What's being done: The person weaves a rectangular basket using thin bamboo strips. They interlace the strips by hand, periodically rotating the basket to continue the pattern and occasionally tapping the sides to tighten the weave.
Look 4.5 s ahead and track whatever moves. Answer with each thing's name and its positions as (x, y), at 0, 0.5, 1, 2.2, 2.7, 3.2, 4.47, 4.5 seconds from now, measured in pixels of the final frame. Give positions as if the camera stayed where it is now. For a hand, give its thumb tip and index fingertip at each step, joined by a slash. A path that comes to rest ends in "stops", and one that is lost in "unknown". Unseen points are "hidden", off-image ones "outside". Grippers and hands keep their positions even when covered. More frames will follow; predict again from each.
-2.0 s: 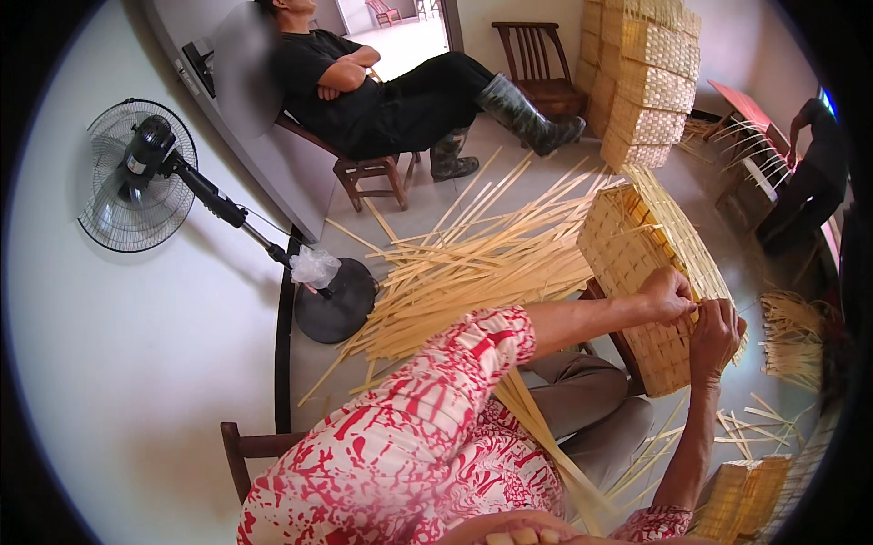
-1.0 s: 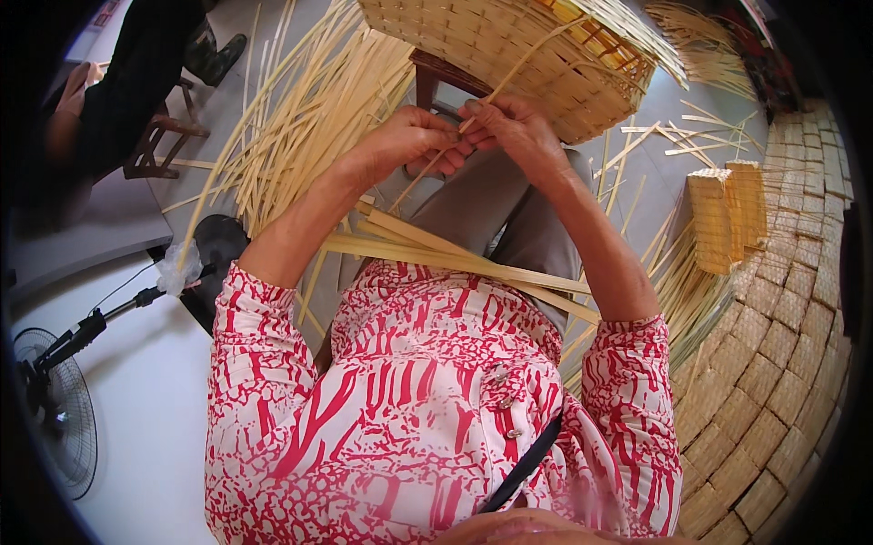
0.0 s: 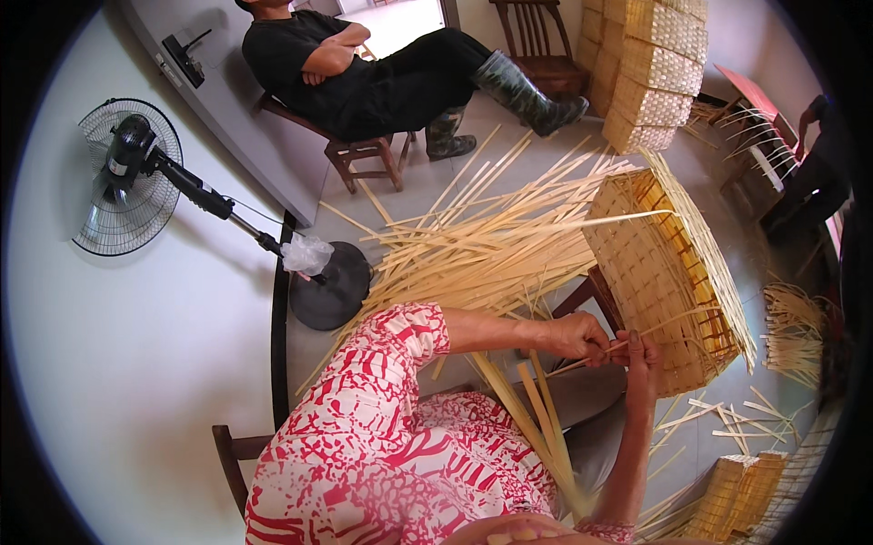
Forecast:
rectangular woven bamboo basket with lid: (666, 275) (666, 275) (666, 275) (666, 275) (666, 275) (666, 275) (657, 302) (656, 304)
thin bamboo tie strip: (630, 338) (659, 329) (664, 325) (661, 327) (657, 334) (662, 311) (692, 319) (691, 321)
left hand: (600, 360)/(602, 363) (588, 346)/(598, 343) (619, 301)/(622, 294) (638, 305)/(638, 297) (691, 319)/(688, 332) (673, 296)/(680, 308) (712, 291)/(715, 290) (713, 291)/(715, 291)
right hand: (635, 332)/(618, 337) (635, 335)/(622, 338) (633, 337)/(628, 329) (631, 341)/(622, 343) (634, 347)/(623, 345) (632, 375)/(630, 368) (679, 336)/(683, 303) (679, 336)/(683, 303)

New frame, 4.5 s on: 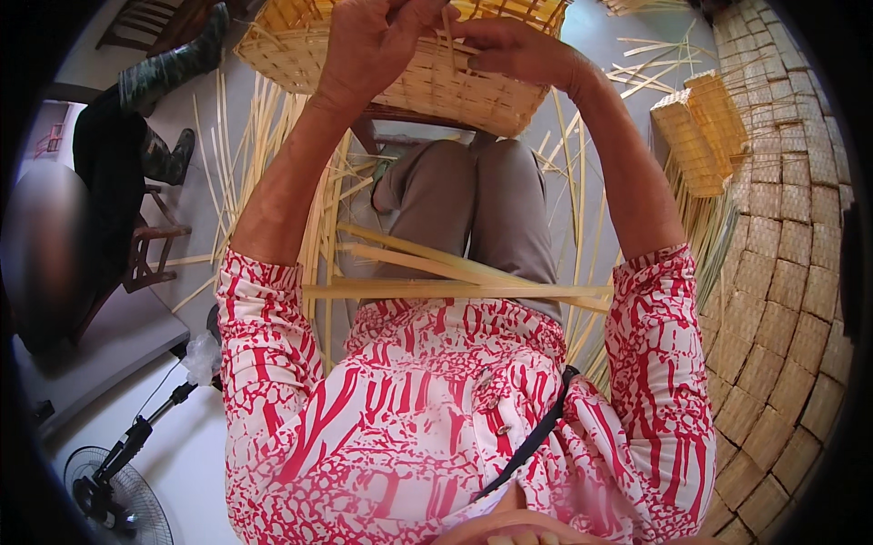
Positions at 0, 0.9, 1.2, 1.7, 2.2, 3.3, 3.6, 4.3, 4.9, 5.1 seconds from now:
rectangular woven bamboo basket with lid: (409, 65) (408, 73) (410, 77) (413, 91) (408, 71) (413, 48) (406, 44) (406, 54) (401, 41) (401, 41)
thin bamboo tie strip: (449, 44) (458, 50) (458, 45) (457, 37) (456, 29) hidden hidden (448, 13) stops
left hand: outside (462, 19)/(463, 16) (471, 31)/(469, 28) (470, 49)/(464, 49) (466, 45)/(461, 44) (455, 37)/(440, 32) (462, 34)/(444, 29) (413, 24)/(406, 19) (372, 94)/(366, 91) (387, 120)/(384, 116)
right hand: (469, 64)/(442, 35) (466, 72)/(457, 59) (470, 81)/(449, 52) (470, 87)/(439, 57) (469, 88)/(448, 67) (581, 90)/(567, 69) (556, 19)/(537, 1) (511, 28)/(492, 18) (617, 5)/outside (602, 62)/(583, 45)

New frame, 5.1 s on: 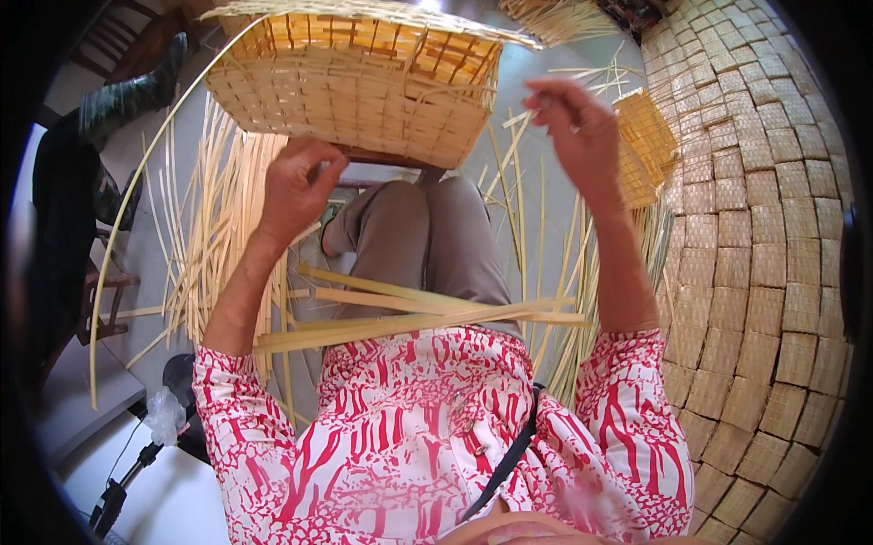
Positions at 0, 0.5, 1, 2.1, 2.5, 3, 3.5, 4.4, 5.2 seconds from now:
rectangular woven bamboo basket with lid: (357, 84) (357, 84) (357, 84) (357, 84) (353, 85) (353, 89) (351, 98) (355, 99) (355, 111)
thin bamboo tie strip: (412, 54) (412, 54) (412, 54) (412, 54) (400, 40) (384, 44) hidden hidden hidden
left hand: (338, 163)/(335, 159) (352, 180)/(350, 178) (357, 194)/(356, 189) (384, 71)/(379, 61) (401, 52)/(395, 47) (392, 8)/(394, 17) (390, 27)/(383, 34) (387, 46)/(379, 49) (383, 62)/(377, 63)
right hand: (546, 98)/(530, 83) (504, 133)/(490, 109) (501, 138)/(485, 112) (458, 116)/(440, 92) (406, 103)/(394, 71) (385, 103)/(364, 70) (392, 111)/(357, 68) (393, 113)/(364, 87) (379, 112)/(362, 87)

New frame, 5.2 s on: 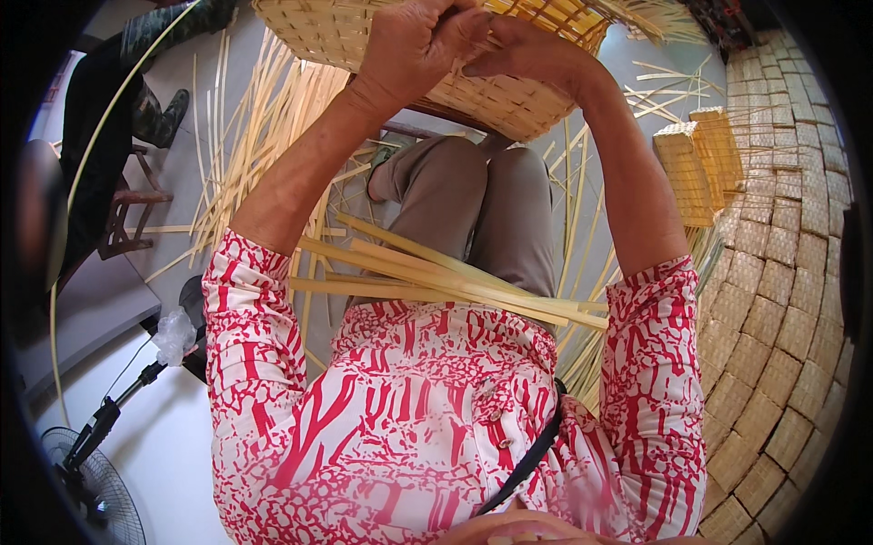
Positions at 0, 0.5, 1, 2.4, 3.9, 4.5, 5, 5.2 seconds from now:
rectangular woven bamboo basket with lid: (436, 57) (440, 64) (444, 69) (468, 79) (447, 38) (468, 47) (465, 30) (460, 30)
thin bamboo tie strip: (82, 163) (82, 163) (82, 163) (82, 163) (82, 163) (82, 163) (371, 177) hidden
left hand: (478, 12)/(471, 12) (483, 17)/(475, 19) (491, 9)/(481, 7) (485, 17)/(480, 14) (478, 38)/(472, 29) (422, 108)/(432, 87) (456, 68)/(450, 63) (449, 16)/(443, 10)
right hand: (462, 64)/(446, 35) (470, 63)/(470, 34) (474, 56)/(489, 32) (483, 72)/(464, 51) (472, 75)/(472, 68) (545, 102)/(544, 76) outside outside

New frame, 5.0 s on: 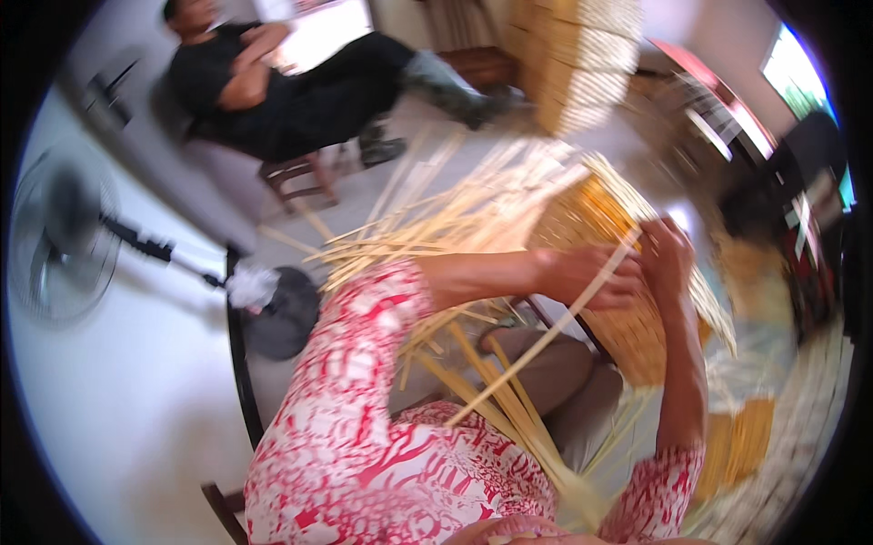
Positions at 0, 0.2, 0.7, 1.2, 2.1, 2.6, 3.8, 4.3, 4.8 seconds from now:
rectangular woven bamboo basket with lid: (628, 272) (623, 271) (608, 277) (611, 271) (620, 272) (616, 281) (615, 292) stops
thin bamboo tie strip: (552, 331) (669, 165) (668, 153) (596, 222) (490, 309) (595, 236) (545, 295) (535, 302) (545, 292)
left hand: (613, 297)/(613, 292) (628, 262)/(627, 256) (635, 238)/(637, 231) (629, 227)/(624, 220) (600, 219)/(599, 220) (596, 222)/(599, 234) (531, 302)/(534, 308) stops
right hand: (640, 233)/(639, 227) (637, 233)/(636, 224) (638, 229)/(634, 218) (635, 224)/(639, 222) (606, 228)/(615, 225) (612, 229)/(611, 217) (572, 264)/(564, 269) (547, 288)/(543, 297) (554, 279)/(550, 285)

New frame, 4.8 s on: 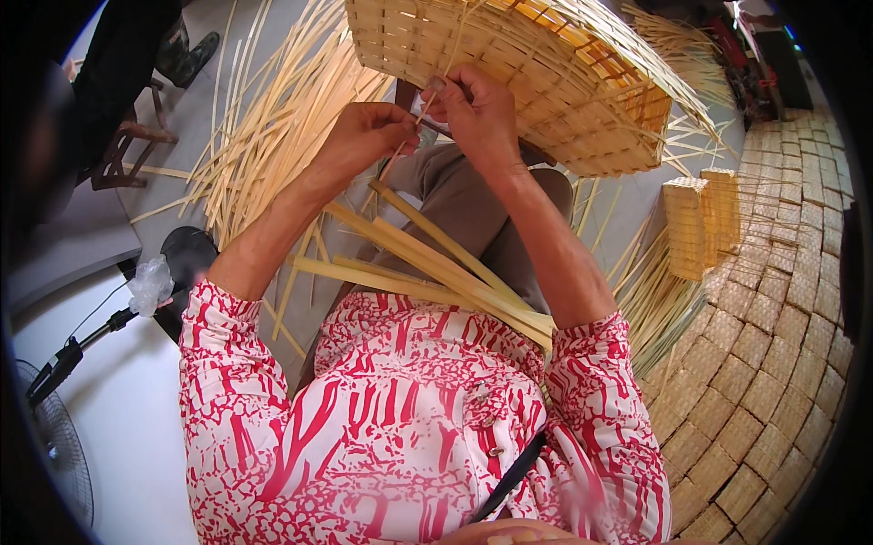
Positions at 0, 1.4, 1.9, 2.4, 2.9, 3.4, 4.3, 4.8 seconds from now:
thin bamboo tie strip: (430, 102) (423, 94) (440, 52) (454, 53) (457, 56) (456, 54) (459, 39) (466, 33)
left hand: (411, 128)/(416, 128) (395, 139)/(404, 128) (438, 51)/(444, 44) (451, 67)/(452, 69) (449, 74)/(446, 78) (446, 69)/(444, 70) (455, 59)/(453, 63) (459, 60)/(461, 63)
right hand: (434, 82)/(432, 92) (428, 69)/(421, 81) (416, 104)/(415, 104) (503, 138)/(490, 121) (506, 121)/(490, 96) (496, 145)/(479, 127) (506, 47)/(491, 10) (497, 47)/(480, 18)

